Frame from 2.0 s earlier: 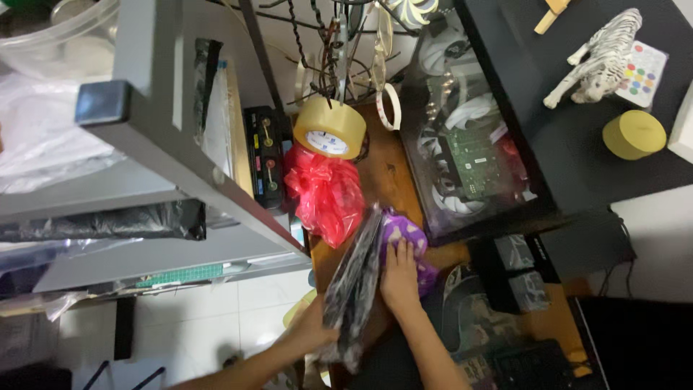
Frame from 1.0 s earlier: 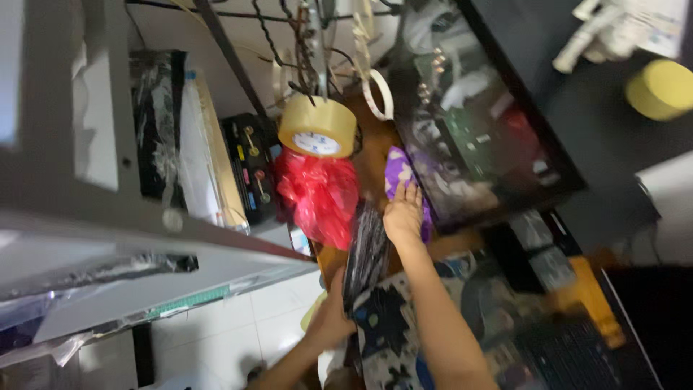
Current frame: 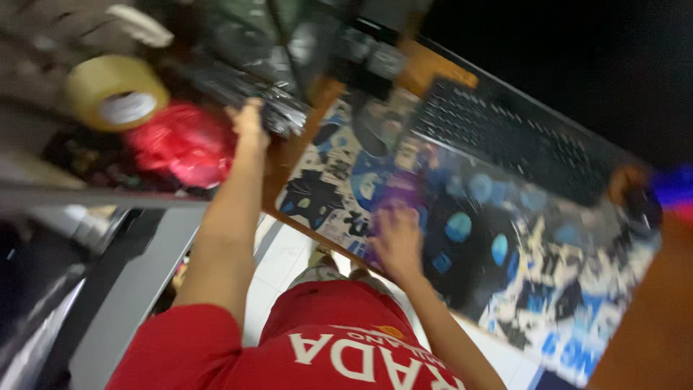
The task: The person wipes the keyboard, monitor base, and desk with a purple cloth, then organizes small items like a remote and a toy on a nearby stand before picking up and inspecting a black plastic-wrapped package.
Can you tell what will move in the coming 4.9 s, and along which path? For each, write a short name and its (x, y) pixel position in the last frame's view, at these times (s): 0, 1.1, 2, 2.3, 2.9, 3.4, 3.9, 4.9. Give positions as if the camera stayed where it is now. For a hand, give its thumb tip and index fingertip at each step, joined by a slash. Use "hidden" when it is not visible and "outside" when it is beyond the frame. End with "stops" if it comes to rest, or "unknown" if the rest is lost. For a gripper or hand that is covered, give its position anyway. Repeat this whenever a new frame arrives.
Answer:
purple cloth with hearts: (398, 200) (441, 338) (513, 319) (534, 341) (620, 356) (567, 298) outside (549, 267)
cat-print desk mat: (471, 233) (473, 250) (502, 236) (496, 225) (505, 207) (558, 222) (554, 220) (493, 230)
left hand: (257, 101)/(230, 99) (339, 253)/(346, 246) (386, 163)/(385, 160) (377, 166)/(376, 163) (365, 173)/(358, 169) (477, 227)/(479, 186) (474, 234)/(460, 195) (456, 275)/(455, 264)
right hand: (375, 242)/(384, 213) (470, 353)/(464, 339) (509, 334)/(514, 324) (526, 347)/(536, 338) (576, 349)/(608, 357) (533, 297)/(562, 294) outside (528, 302)/(543, 295)

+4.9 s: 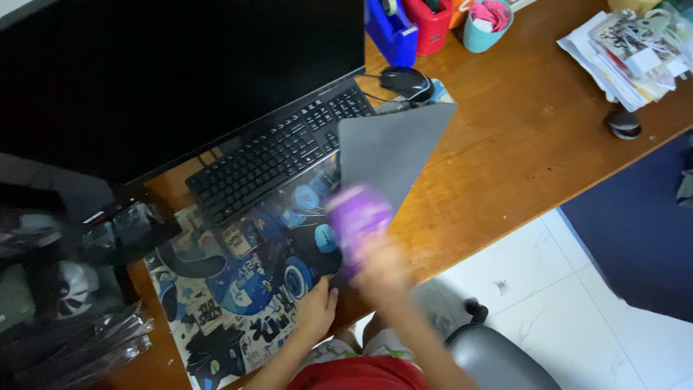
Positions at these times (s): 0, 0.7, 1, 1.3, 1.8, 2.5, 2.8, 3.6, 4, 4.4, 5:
purple cloth with hearts: (358, 220) (421, 143) (349, 191) (401, 119) (372, 149) (362, 174) (365, 145) (378, 129) (400, 146) (337, 261) (468, 227)
left hand: (334, 291)/(330, 281) (348, 266)/(329, 241) (359, 236)/(346, 207) (359, 237)/(353, 211) (362, 237)/(361, 212) (363, 242)/(363, 217) (363, 243)/(364, 219) (363, 246)/(365, 224) (360, 241)/(355, 230) (343, 207)/(338, 193) (383, 247)/(384, 227)
right hand: (379, 257)/(378, 242) (409, 161)/(406, 158) (362, 222)/(346, 202) (411, 131)/(402, 122) (381, 160)/(364, 155) (369, 180)/(353, 172) (375, 136)/(368, 132) (386, 147)/(370, 134) (409, 174)/(400, 163) (328, 296)/(315, 288) (466, 259)/(456, 255)

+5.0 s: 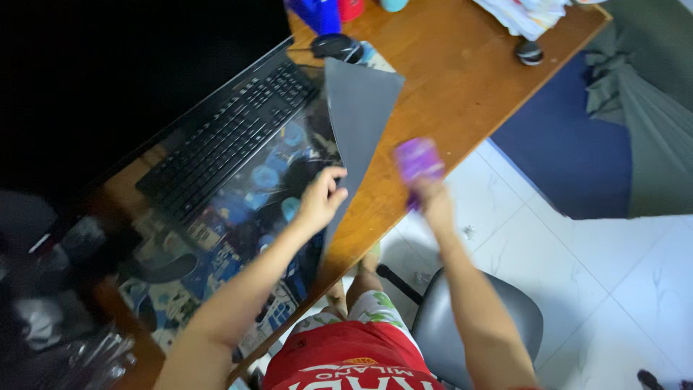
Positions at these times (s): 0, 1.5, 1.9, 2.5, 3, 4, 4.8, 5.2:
purple cloth with hearts: (418, 165) (571, 133) (481, 66) (472, 66) stops
cat-print desk mat: (271, 200) (343, 159) stops
stack of papers with patterned notebook: (525, 15) (525, 15) (525, 15) outside outside outside outside outside
left hand: (344, 192)/(341, 173) (449, 94)/(441, 74) (498, 39)/(501, 23) outside outside/(494, 2) (468, 27)/(452, 29) (463, 32)/(452, 38) (467, 10)/(457, 15)
right hand: (420, 189)/(412, 189) (585, 112)/(581, 108) (538, 39)/(547, 29) outside outside/(551, 5) outside outside outside

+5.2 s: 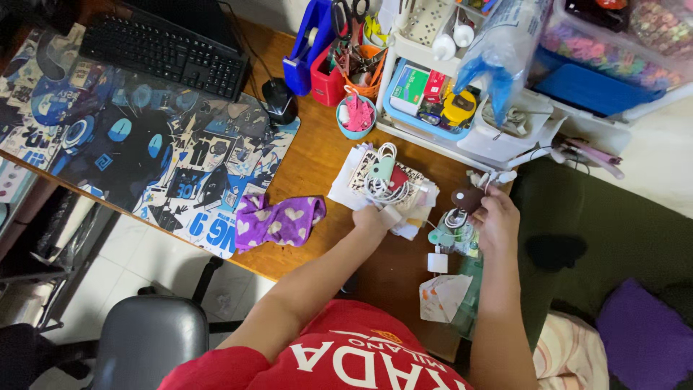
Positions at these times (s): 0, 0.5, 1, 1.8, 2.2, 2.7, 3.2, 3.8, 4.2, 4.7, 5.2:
stack of papers with patterned notebook: (383, 188) (395, 164) (398, 169) stops
white cable with brown clip: (468, 199) (429, 173) (411, 178) stops
white charger cable with mint clip: (443, 235) (443, 235) (448, 236) (432, 214) (414, 152) (401, 153) stops
small clear packet with green label: (467, 241) (467, 241) (467, 241) (467, 241) (467, 241) (472, 231) (464, 235) (402, 240) (432, 250) (409, 261) (389, 270)
round yellow container: (495, 218) (495, 218) (495, 218) (495, 218) (495, 218) (495, 218) (495, 218) (490, 217) (471, 193) stops
green plastic bottle: (469, 298) (469, 298) (469, 298) (469, 298) (469, 298) (469, 298) (469, 298) (469, 298) (469, 298) (480, 297) (554, 235)
left hand: (374, 203)/(371, 197) (397, 191)/(396, 189) (387, 208)/(388, 205) (423, 224)/(424, 209) (398, 143)/(390, 130) (376, 138)/(373, 134) (439, 240)/(428, 214) (390, 235)/(389, 225) (422, 252)/(418, 240) (399, 257)/(400, 247) (383, 267)/(386, 257)
right hand: (486, 199)/(483, 186) (442, 171)/(440, 161) (468, 217)/(471, 209) (464, 205)/(467, 201) (448, 164)/(450, 163) (471, 233)/(493, 219) (468, 239)/(486, 226) (506, 219)/(535, 211) (494, 206)/(508, 200) (472, 260)/(503, 239) (590, 231)/(614, 234)

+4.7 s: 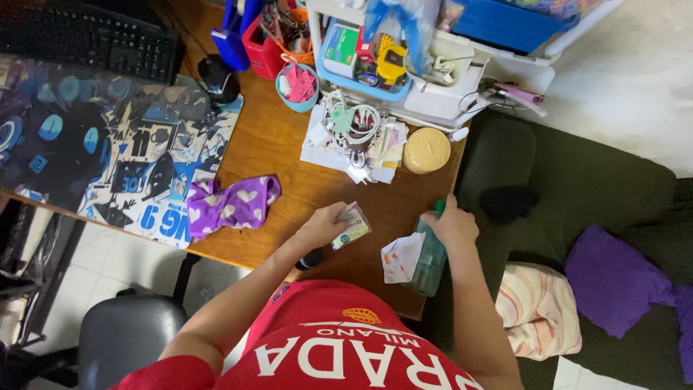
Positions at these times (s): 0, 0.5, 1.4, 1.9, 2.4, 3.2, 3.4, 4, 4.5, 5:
small clear packet with green label: (350, 226) (333, 237) (338, 242) (332, 237) (339, 230) (347, 217) (347, 217) hidden hidden hidden
green plastic bottle: (429, 253) (485, 185) (418, 128) (415, 129) (415, 129) (415, 129) (415, 129) hidden hidden hidden
white paper with orange marks: (402, 258) (402, 258) (402, 258) (393, 257) (401, 216) (315, 270) hidden hidden hidden hidden
left hand: (347, 225)/(348, 215) (333, 236)/(335, 227) (336, 241)/(336, 231) (329, 235)/(327, 225) (335, 227)/(336, 218) (303, 246)/(294, 229) (260, 275)/(273, 264) outside outside outside
right hand: (422, 219)/(452, 196) (521, 174)/(547, 175) (443, 147)/(457, 149) (403, 246)/(419, 233) (419, 199)/(417, 200) (328, 219)/(337, 241) (258, 259)/(252, 250) outside (211, 344)/(208, 328) outside

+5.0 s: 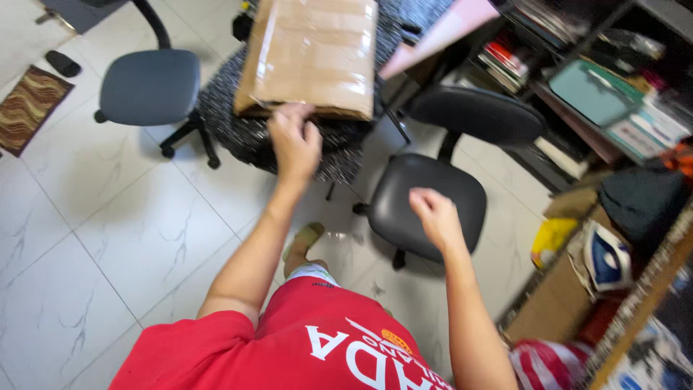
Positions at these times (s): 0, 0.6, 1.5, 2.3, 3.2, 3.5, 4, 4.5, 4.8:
flat taped cardboard: (310, 56) (328, 73) (491, 89) (450, 176) (396, 54) stops
black bubble wrap sheet: (276, 135) (276, 135) (327, 84) (329, 68) (321, 71) (308, 57) (309, 55) (320, 61) (341, 83)
left hand: (311, 128)/(309, 110) (264, 66)/(253, 67) (288, 87)/(281, 59) (329, 86)/(327, 72) (298, 44)/(306, 39) (389, 48)/(378, 64) (384, 41)/(393, 34) (381, 27)/(386, 26) (312, 19)/outside
right hand: (415, 199)/(416, 196) (337, 81)/(344, 82) (443, 157)/(449, 149) (431, 206)/(420, 217) (390, 123)/(395, 113) (357, 100)/(361, 84) (346, 108)/(355, 89) (394, 76)/(409, 59) (425, 101)/(438, 89)

